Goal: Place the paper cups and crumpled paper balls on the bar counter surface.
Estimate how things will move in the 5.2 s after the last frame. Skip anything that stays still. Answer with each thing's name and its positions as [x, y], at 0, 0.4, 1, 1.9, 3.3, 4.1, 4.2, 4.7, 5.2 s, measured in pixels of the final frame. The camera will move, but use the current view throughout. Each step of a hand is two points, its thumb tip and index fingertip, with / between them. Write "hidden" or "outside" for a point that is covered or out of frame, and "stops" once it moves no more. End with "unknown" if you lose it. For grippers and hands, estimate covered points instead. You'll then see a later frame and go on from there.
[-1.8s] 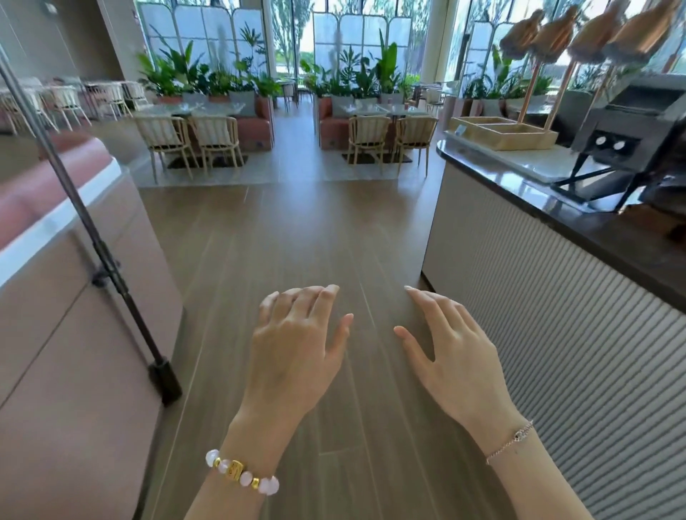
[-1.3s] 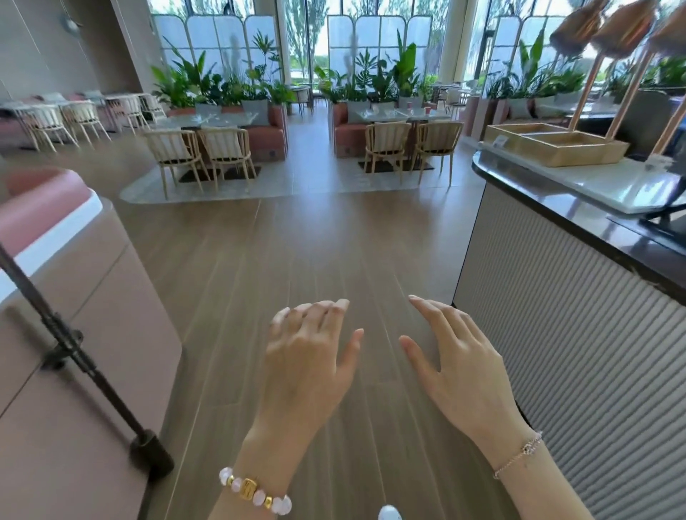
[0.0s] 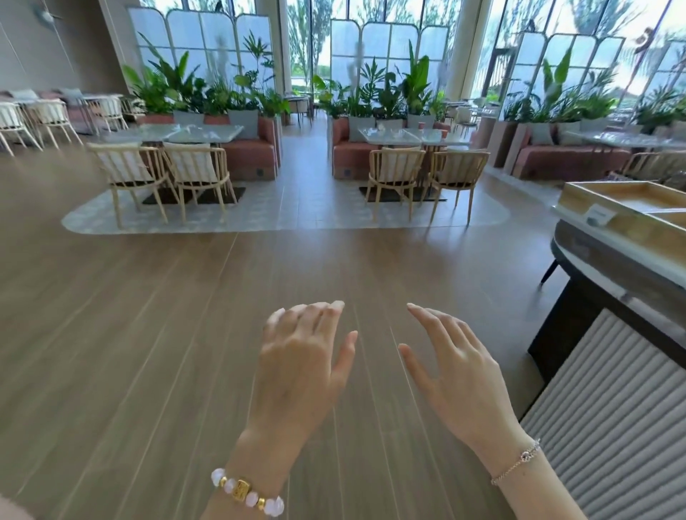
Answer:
left hand: [349, 332]/[337, 311] [333, 243]/[325, 236] [338, 172]/[333, 172] [324, 136]/[322, 135] [329, 114]/[327, 114] [336, 107]/[334, 108] [336, 108]/[335, 108] [336, 103]/[335, 103] [341, 104]/[341, 104]
right hand: [403, 350]/[412, 311] [367, 243]/[372, 230] [361, 179]/[366, 170] [338, 136]/[341, 134] [339, 118]/[342, 115] [344, 108]/[345, 107] [343, 109]/[345, 108] [343, 107]/[345, 105] [348, 106]/[350, 104]

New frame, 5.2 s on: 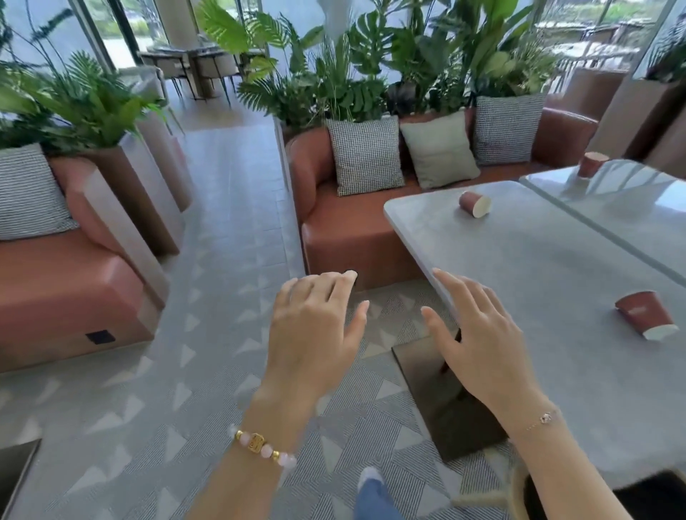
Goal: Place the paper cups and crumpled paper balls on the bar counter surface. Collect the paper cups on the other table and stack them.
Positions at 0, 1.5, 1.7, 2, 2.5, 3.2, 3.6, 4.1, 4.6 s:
red paper cup: [645, 314] [645, 314] [645, 314] [645, 314] [645, 314] [645, 314] [644, 310] [650, 296] [633, 251]
left hand: [360, 301]/[348, 281] [491, 158]/[494, 162] [508, 168]/[511, 172] [532, 176]/[536, 180] [563, 197]/[566, 201] [591, 222]/[592, 226] [596, 229]/[596, 232] [597, 224]/[597, 228] [582, 203]/[583, 206]
right hand: [424, 307]/[435, 274] [513, 179]/[534, 168] [527, 180]/[549, 180] [550, 188]/[571, 191] [588, 211]/[610, 216] [619, 293]/[666, 288] [624, 317]/[675, 308] [632, 302]/[679, 296] [608, 254]/[660, 250]

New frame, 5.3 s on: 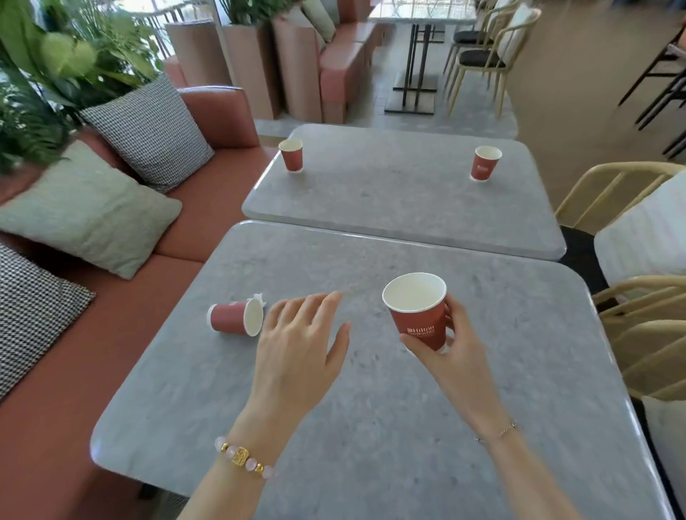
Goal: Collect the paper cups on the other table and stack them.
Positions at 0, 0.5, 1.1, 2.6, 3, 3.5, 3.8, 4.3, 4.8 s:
red paper cup: [418, 311] [357, 314] [256, 306] [268, 317] [259, 323] [234, 344] [230, 343] [228, 356] [227, 347]
red paper cup: [236, 317] [236, 317] [236, 317] [244, 313] [213, 293] [182, 278] [190, 286] [208, 312] [229, 314]
left hand: [340, 319]/[333, 300] [287, 329]/[285, 311] [186, 313]/[199, 296] [230, 334]/[236, 299] [217, 314]/[206, 275] [193, 305]/[183, 265] [194, 316]/[198, 276] [211, 346]/[216, 295] [198, 334]/[200, 288]
right hand: [400, 339]/[430, 292] [338, 343]/[369, 296] [236, 332]/[267, 293] [248, 337]/[275, 305] [239, 346]/[267, 314] [219, 368]/[242, 328] [210, 362]/[238, 320] [209, 367]/[236, 323] [207, 353]/[240, 312]

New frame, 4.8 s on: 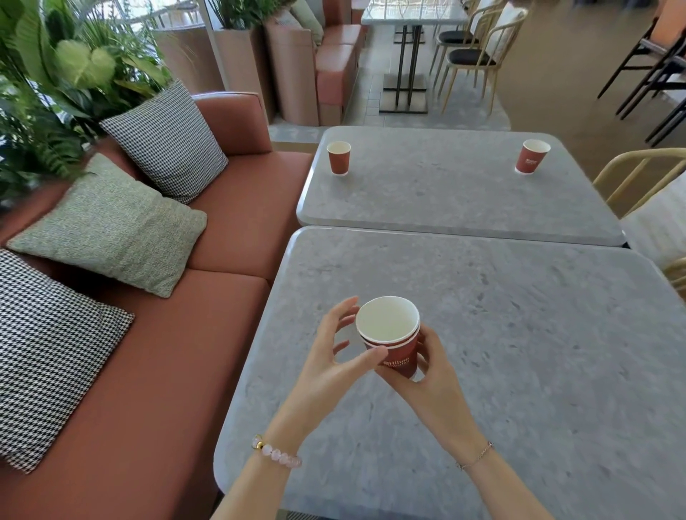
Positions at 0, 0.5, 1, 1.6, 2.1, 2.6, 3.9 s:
red paper cup: [394, 359] [406, 353] [423, 350] [419, 338] [423, 330] [436, 330] [577, 508]
red paper cup: [388, 325] [402, 321] [423, 318] [422, 312] [427, 305] [440, 303] [598, 466]
crumpled white paper ball: [350, 308] [350, 308] [350, 308] [350, 308] [353, 314] [364, 296] [489, 412]
left hand: [386, 348]/[363, 300] [358, 329]/[352, 308] [361, 335]/[353, 319] [343, 340]/[347, 312] [337, 328]/[348, 315] [354, 306]/[361, 296] [500, 429]/[498, 418]
right hand: [374, 367]/[398, 322] [387, 367]/[412, 323] [404, 364]/[430, 326] [402, 351]/[429, 315] [404, 341]/[434, 309] [416, 342]/[447, 307] [536, 504]/[612, 486]

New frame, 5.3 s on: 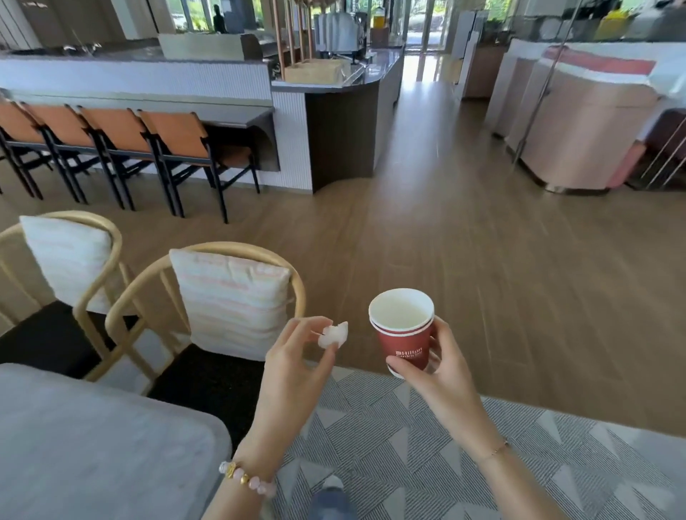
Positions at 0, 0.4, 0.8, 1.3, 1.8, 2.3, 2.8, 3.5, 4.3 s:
red paper cup: [405, 346] [403, 227] [393, 176] [365, 132] [310, 122] [232, 110] [159, 107] [65, 112] outside
red paper cup: [402, 313] [402, 207] [393, 160] [362, 121] [305, 113] [225, 102] [150, 100] [52, 105] outside
crumpled white paper ball: [334, 336] [351, 210] [353, 159] [336, 128] [283, 118] [206, 107] [136, 107] [40, 111] outside
left hand: [335, 344]/[336, 329] [350, 218]/[352, 207] [353, 168]/[354, 158] [336, 134]/[336, 126] [285, 123]/[284, 117] [207, 110]/[206, 105] [139, 110]/[135, 105] [42, 112]/[38, 109] outside
right hand: [386, 362]/[410, 313] [390, 237]/[409, 207] [383, 182]/[398, 162] [359, 136]/[365, 124] [306, 126]/[307, 115] [229, 114]/[228, 104] [158, 112]/[152, 100] [66, 116]/[56, 107] outside

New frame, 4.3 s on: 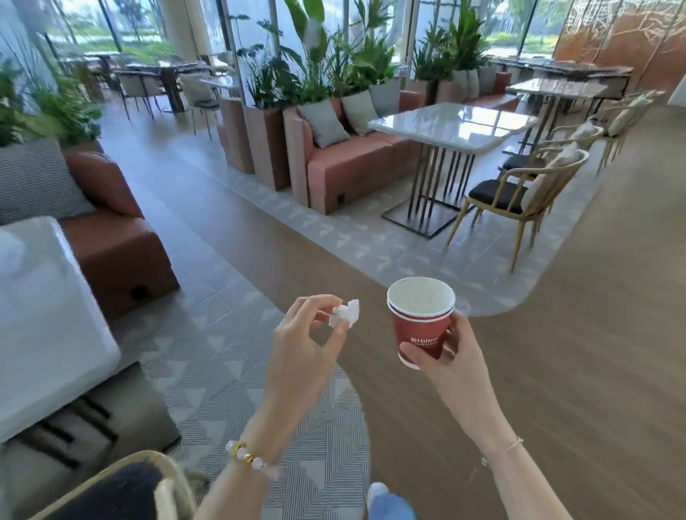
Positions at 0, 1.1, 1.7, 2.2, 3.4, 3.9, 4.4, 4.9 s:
red paper cup: [421, 333] [252, 172] [146, 167] [62, 165] outside outside outside outside
red paper cup: [420, 300] [245, 159] [133, 157] [42, 157] outside outside outside outside
crumpled white paper ball: [345, 314] [213, 162] [113, 160] [31, 155] outside outside outside outside
left hand: [345, 318]/[348, 309] [217, 162]/[212, 156] [118, 164]/[110, 158] [37, 158]/[29, 164] outside outside outside outside
right hand: [399, 352]/[425, 310] [247, 182]/[249, 164] [144, 175]/[137, 159] [64, 172]/[46, 159] outside outside outside outside

